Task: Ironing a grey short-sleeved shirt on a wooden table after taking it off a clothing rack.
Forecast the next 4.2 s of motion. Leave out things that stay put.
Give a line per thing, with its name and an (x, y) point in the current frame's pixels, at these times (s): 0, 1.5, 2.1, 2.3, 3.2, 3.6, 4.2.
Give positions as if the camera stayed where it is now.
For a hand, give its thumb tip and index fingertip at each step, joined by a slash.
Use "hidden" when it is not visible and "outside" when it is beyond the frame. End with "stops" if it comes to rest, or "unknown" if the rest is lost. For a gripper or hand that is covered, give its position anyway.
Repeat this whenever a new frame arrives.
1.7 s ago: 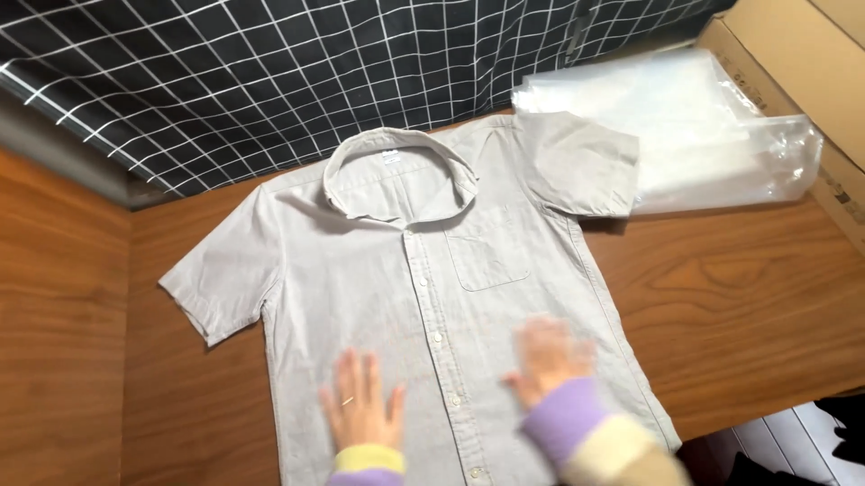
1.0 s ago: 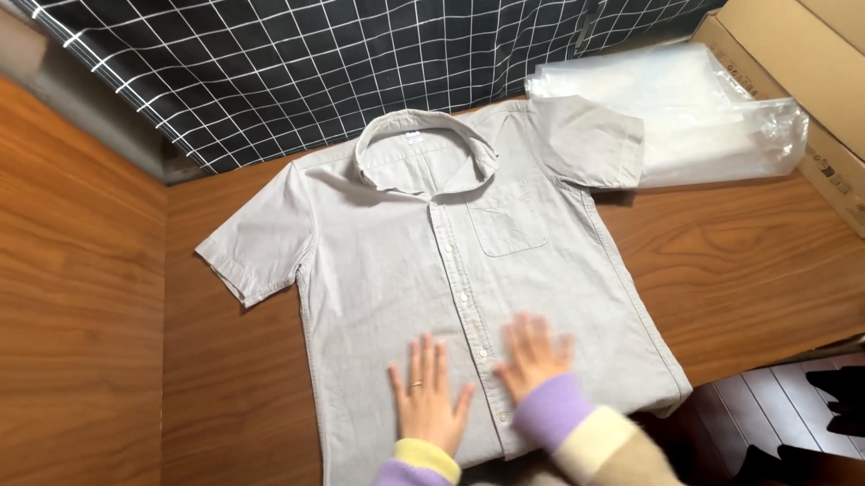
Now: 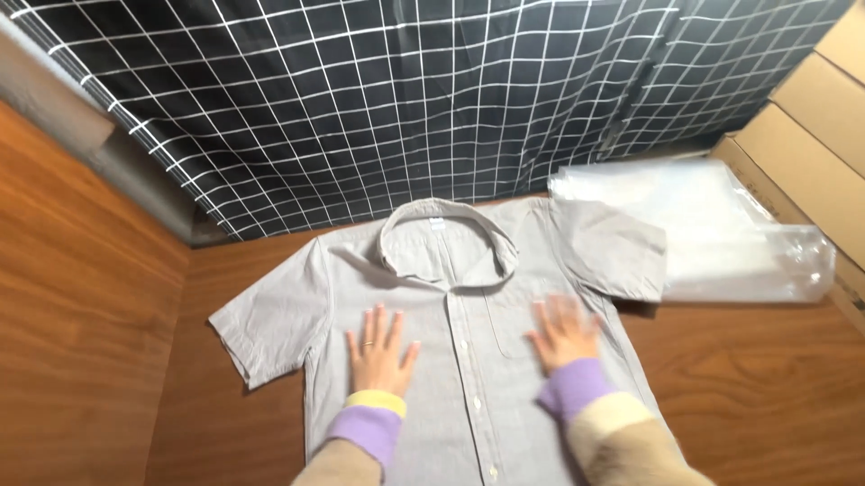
left hand: (416, 344)/(398, 313) (390, 265)/(370, 236) (342, 285)/(314, 260) (401, 260)/(382, 236) (486, 243)/(485, 234) (511, 255)/(499, 239) (415, 358)/(387, 325)
right hand: (527, 332)/(536, 301) (436, 260)/(431, 236) (433, 266)/(430, 248) (475, 263)/(472, 242) (497, 233)/(497, 206) (492, 206)/(495, 203) (507, 270)/(511, 241)

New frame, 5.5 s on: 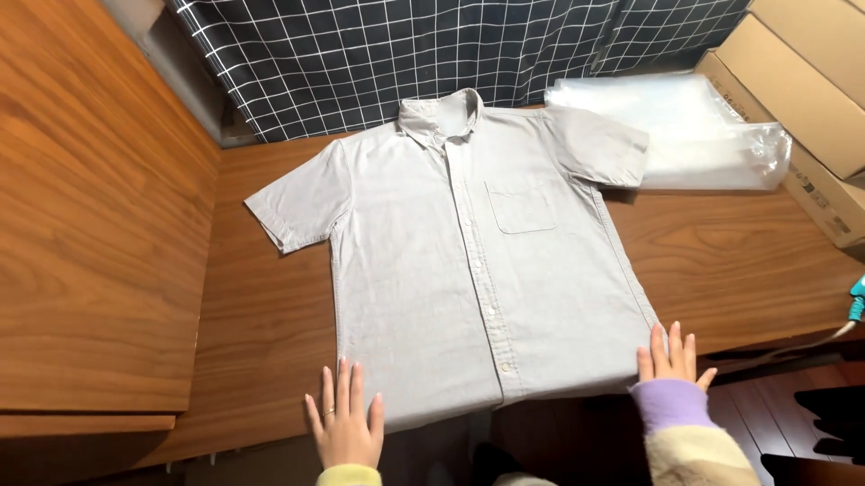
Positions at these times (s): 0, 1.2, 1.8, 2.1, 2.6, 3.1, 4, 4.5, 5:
teal and white iron: (858, 292) (858, 292) (858, 292) (858, 292) (858, 292) (858, 292) outside (780, 319) (474, 314)
left hand: (379, 397)/(356, 364) (475, 237)/(460, 207) (473, 251)/(454, 222) (460, 313)/(437, 285) (391, 385)/(375, 356) (476, 309)/(466, 292) (510, 306)/(504, 282) (500, 308)/(497, 286) (335, 300)/(339, 286)
right hand: (643, 361)/(657, 325) (558, 157)/(567, 138) (599, 208)/(606, 188) (586, 281)/(602, 243) (628, 342)/(641, 315) (823, 328)/outside (855, 284)/outside (806, 335)/(798, 345) (530, 329)/(516, 305)

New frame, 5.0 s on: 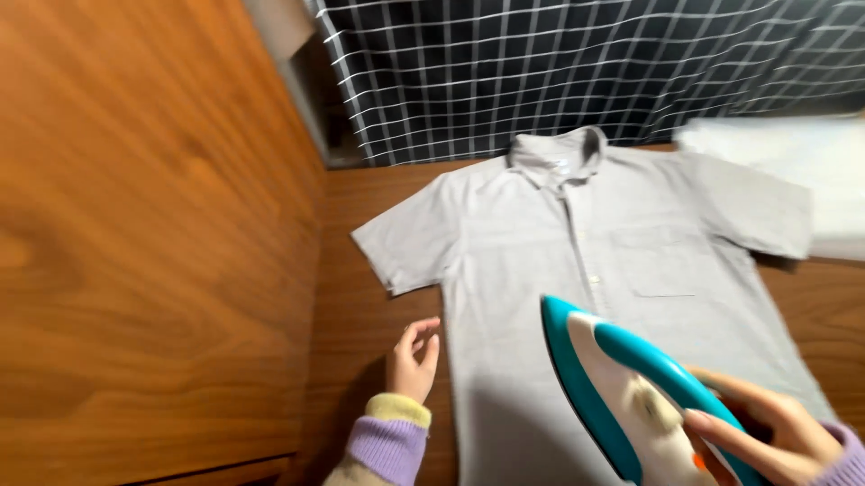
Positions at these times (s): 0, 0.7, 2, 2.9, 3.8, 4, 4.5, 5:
teal and white iron: (635, 398) (423, 278) (430, 230) (411, 240) (543, 220) (552, 232) (552, 227) (471, 226)
left hand: (433, 339)/(437, 324) (388, 281)/(374, 246) (444, 208)/(443, 217) (409, 217)/(439, 228) (430, 242)/(418, 214) (447, 241)/(437, 224) (596, 226)/(586, 229) (482, 212)/(481, 212)
right hand: (693, 420)/(663, 381) (416, 260)/(413, 254) (497, 246)/(490, 258) (413, 254)/(424, 228) (546, 202)/(548, 197) (599, 201)/(601, 201) (623, 262)/(612, 264) (557, 232)/(569, 228)

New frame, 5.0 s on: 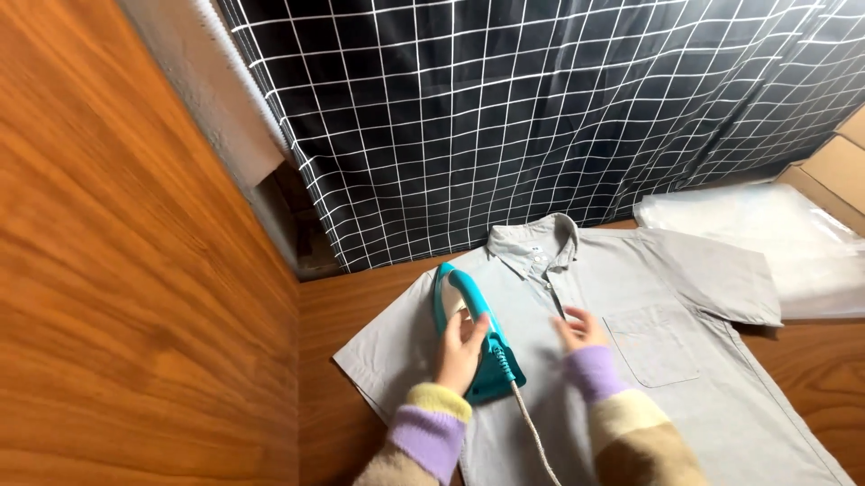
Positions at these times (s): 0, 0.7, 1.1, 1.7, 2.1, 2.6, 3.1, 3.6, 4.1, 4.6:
teal and white iron: (474, 331) (497, 426) (508, 439) (604, 445) (562, 452) (494, 474) outside outside outside outside
left hand: (485, 317)/(479, 311) (452, 404)/(450, 377) (449, 403)/(449, 377) (578, 415)/(565, 389) (604, 453)/(590, 453) (483, 475)/(468, 452) (474, 480)/(471, 446) outside/(477, 454) outside outside
right hand: (555, 319)/(564, 311) (499, 431)/(511, 396) (513, 449)/(523, 409) (675, 408)/(656, 409) (669, 418)/(655, 421) (591, 428)/(596, 408) outside outside (727, 463)/(695, 468) (708, 454)/(693, 468)

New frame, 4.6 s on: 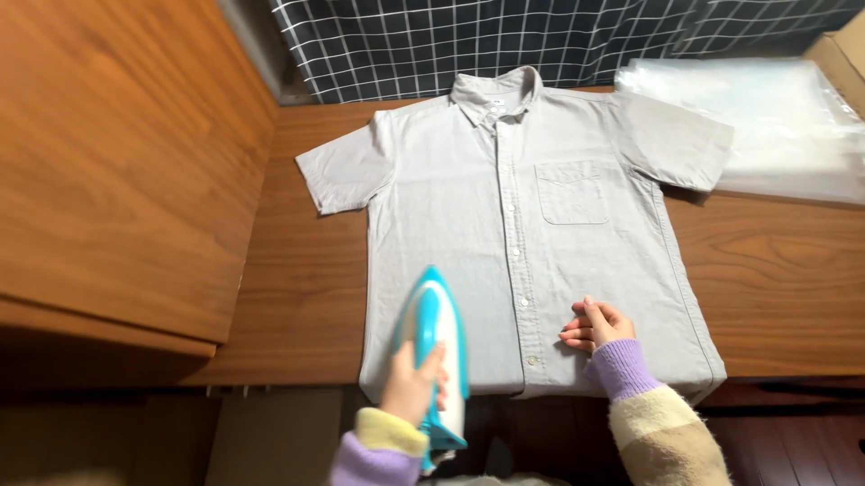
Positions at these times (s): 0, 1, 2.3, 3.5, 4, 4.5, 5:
teal and white iron: (431, 359) (587, 329) (545, 150) (570, 153) (510, 157) (523, 211) (595, 251)
left hand: (443, 343)/(434, 359) (618, 380)/(596, 348) (501, 136)/(505, 119) (609, 143)/(599, 145) (493, 160)/(492, 162) (416, 239)/(391, 216) (389, 241)/(367, 214)
right hand: (587, 297)/(574, 309) (590, 372)/(583, 351) (538, 123)/(540, 138) (635, 182)/(625, 184) (558, 145)/(567, 136) (521, 192)/(530, 177) (600, 235)/(611, 219)

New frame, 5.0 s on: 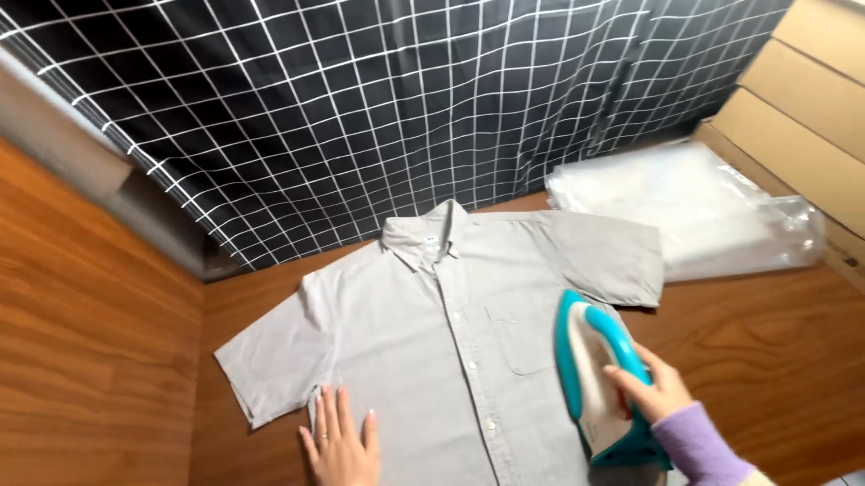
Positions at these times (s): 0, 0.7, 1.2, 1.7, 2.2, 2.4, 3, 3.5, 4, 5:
teal and white iron: (603, 378) (623, 386) (553, 402) (489, 417) outside outside outside outside outside (702, 452)
left hand: (372, 415)/(340, 390) (652, 416)/(628, 390) (602, 422)/(592, 410) (512, 443)/(496, 410) (476, 453)/(468, 426) (523, 478)/(504, 430) outside/(510, 439) outside outside outside/(703, 443)
right hand: (607, 370)/(608, 342) (719, 431)/(684, 421) (710, 431)/(676, 421) (570, 411)/(559, 389) outside outside outside outside/(717, 466) outside/(682, 478) (680, 468)/(667, 462)

